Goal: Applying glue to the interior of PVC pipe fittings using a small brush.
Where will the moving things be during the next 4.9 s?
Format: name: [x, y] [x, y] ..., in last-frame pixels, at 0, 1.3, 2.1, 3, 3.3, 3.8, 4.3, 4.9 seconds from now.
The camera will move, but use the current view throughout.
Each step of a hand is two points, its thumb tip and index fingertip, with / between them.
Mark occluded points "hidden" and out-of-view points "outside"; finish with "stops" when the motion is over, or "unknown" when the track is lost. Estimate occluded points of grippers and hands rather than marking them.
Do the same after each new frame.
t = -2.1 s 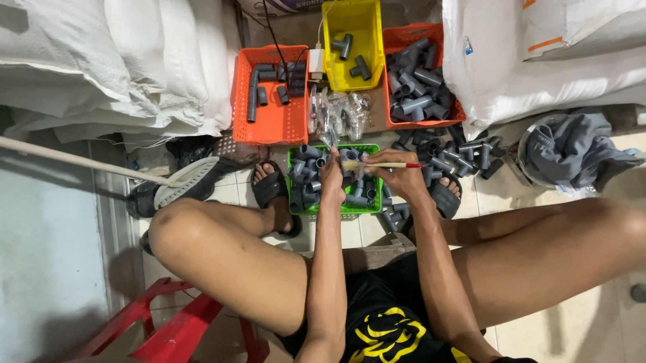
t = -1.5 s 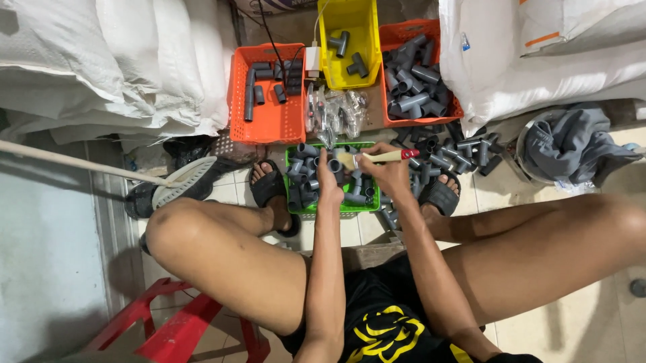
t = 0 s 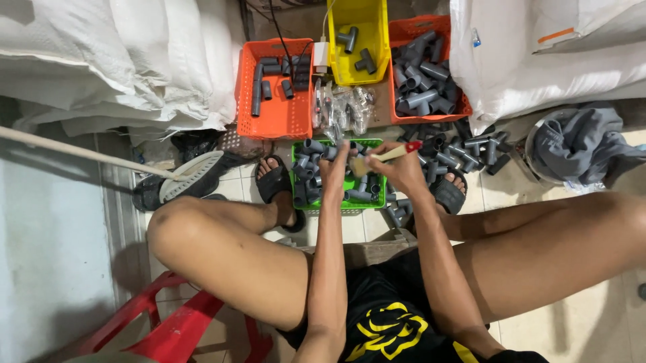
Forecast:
small paintbrush with red-tipped handle: [385, 157] [406, 147] [394, 149] [402, 144] [381, 159] [409, 139] [381, 156] [420, 142]
gray PVC tee fitting: [347, 157] [344, 150] [346, 149] [349, 159] [348, 152] [352, 163] [348, 149] [349, 138]
left hand: [347, 146]/[351, 155] [335, 139]/[344, 145] [335, 142]/[351, 147] [344, 139]/[358, 148] [338, 139]/[352, 145] [351, 144]/[362, 149] [368, 163]/[343, 148] [342, 139]/[348, 137]
right hand: [364, 164]/[366, 156] [385, 147]/[390, 141] [368, 149]/[373, 144] [373, 147]/[377, 139] [359, 164]/[364, 159] [385, 137]/[394, 131] [356, 158]/[363, 154] [402, 131]/[411, 134]

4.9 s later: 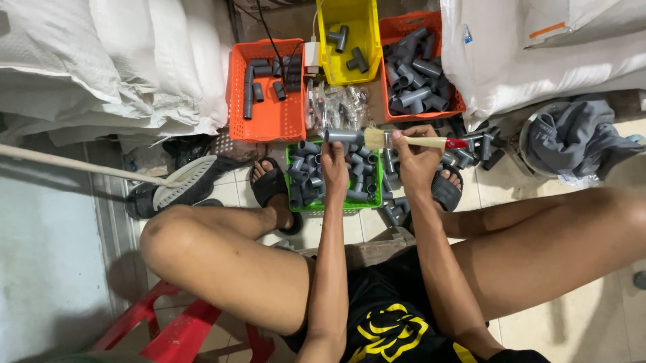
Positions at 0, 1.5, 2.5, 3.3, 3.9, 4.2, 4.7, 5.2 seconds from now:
small paintbrush with red-tipped handle: [414, 141] [407, 144] [396, 148] [385, 152] [372, 153] [384, 145] [369, 162] [372, 158]
gray PVC tee fitting: [342, 138] [332, 152] [350, 158] [344, 156] [350, 153] [347, 148] [342, 149] [345, 154]
left hand: [335, 140]/[341, 137] [340, 142]/[339, 155] [343, 146]/[351, 150] [346, 147]/[344, 148] [340, 137]/[343, 134] [336, 142]/[343, 139] [334, 145]/[336, 136] [340, 149]/[335, 135]
right hand: [395, 130]/[404, 134] [386, 135]/[395, 136] [373, 149]/[385, 144] [363, 158]/[372, 151] [356, 156]/[360, 153] [363, 146]/[369, 141] [351, 162]/[358, 158] [357, 155]/[364, 153]

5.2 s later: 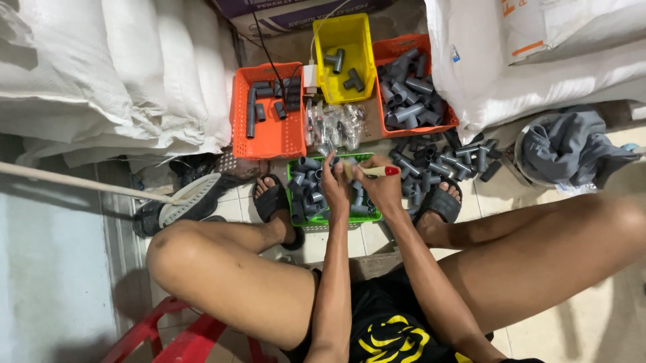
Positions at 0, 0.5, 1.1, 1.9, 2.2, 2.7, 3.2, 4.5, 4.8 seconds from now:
small paintbrush with red-tipped handle: [370, 171] [375, 164] [392, 159] [377, 168] [382, 166] [421, 120] [418, 117] [369, 173] [379, 175]
gray PVC tee fitting: [344, 168] [349, 167] [351, 169] [356, 173] [358, 168] [414, 113] [411, 100] hidden hidden
gray PVC tee fitting: hidden hidden hidden hidden hidden hidden [328, 210] [342, 174] [337, 168]
left hand: [339, 163]/[334, 151] [349, 175]/[343, 150] [346, 170]/[345, 152] [357, 179]/[354, 161] [365, 181]/[346, 155] [355, 205]/[341, 193] [343, 214]/[340, 208] [340, 170]/[338, 170] [331, 166]/[328, 165]
right hand: [355, 168]/[363, 167] [362, 158]/[370, 160] [375, 152]/[381, 154] [355, 175]/[365, 178] [367, 168]/[371, 172] [409, 115]/[413, 119] [408, 115]/[417, 122] [353, 177]/[354, 165] [367, 182]/[360, 171]

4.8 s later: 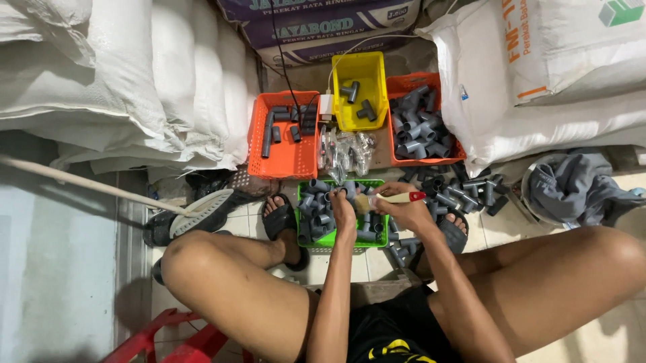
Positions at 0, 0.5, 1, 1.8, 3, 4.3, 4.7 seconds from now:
small paintbrush with red-tipped handle: [389, 200] [398, 179] [403, 173] [385, 173] [380, 188] [370, 168] [375, 183]
gray PVC tee fitting: [347, 192] [352, 176] [357, 174] [357, 184] [344, 184] [338, 175] [343, 180]
left hand: [342, 189]/[338, 188] [348, 174]/[348, 179] [358, 162]/[357, 169] [352, 161]/[357, 169] [338, 177]/[350, 178] [337, 169]/[340, 173] [348, 173]/[339, 173]
right hand: [377, 205]/[371, 194] [376, 178]/[377, 165] [383, 174]/[383, 161] [369, 166]/[365, 163] [366, 183]/[369, 176] [354, 165]/[359, 159] [363, 176]/[366, 175]

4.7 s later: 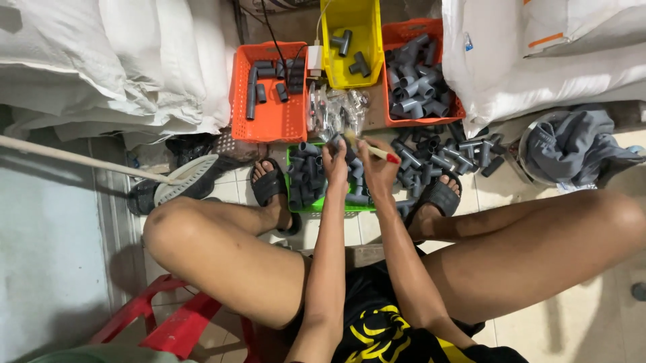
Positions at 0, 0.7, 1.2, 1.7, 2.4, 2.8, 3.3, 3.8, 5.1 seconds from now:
left hand: [342, 137]/[332, 137] [349, 141]/[338, 132] [336, 145]/[331, 144] [336, 138]/[335, 137] [325, 142]/[322, 146] [333, 140]/[334, 143] [327, 134]/[330, 135] [327, 135]/[332, 138] [330, 146]/[324, 146]
right hand: [358, 141]/[361, 140] [362, 145]/[365, 142] [365, 146]/[372, 140] [370, 137]/[372, 134] [348, 150]/[346, 146] [364, 136]/[365, 129] [357, 144]/[358, 137] [357, 145]/[362, 141] [360, 137]/[363, 134]

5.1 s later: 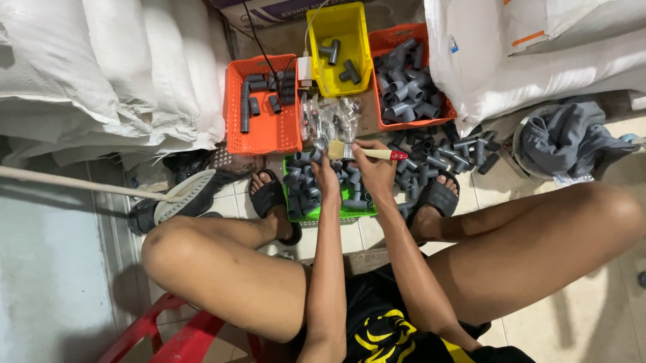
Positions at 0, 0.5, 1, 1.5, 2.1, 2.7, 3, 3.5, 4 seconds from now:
small paintbrush with red-tipped handle: [367, 153] [365, 156] [367, 155] [369, 154] [367, 170] stops
left hand: [325, 155]/[318, 156] [328, 151]/[315, 155] [320, 153]/[314, 159] [327, 146]/[330, 147] [325, 144]/[324, 148] [325, 147]/[331, 154] [314, 150]/[339, 159] [321, 146]/[332, 152] [324, 143]/[325, 149]
right hand: [352, 146]/[355, 143] [351, 150]/[354, 148] [355, 147]/[357, 142] [354, 147]/[357, 144] [350, 164]/[342, 161] [351, 161]/[350, 149] [346, 164]/[346, 154] stops

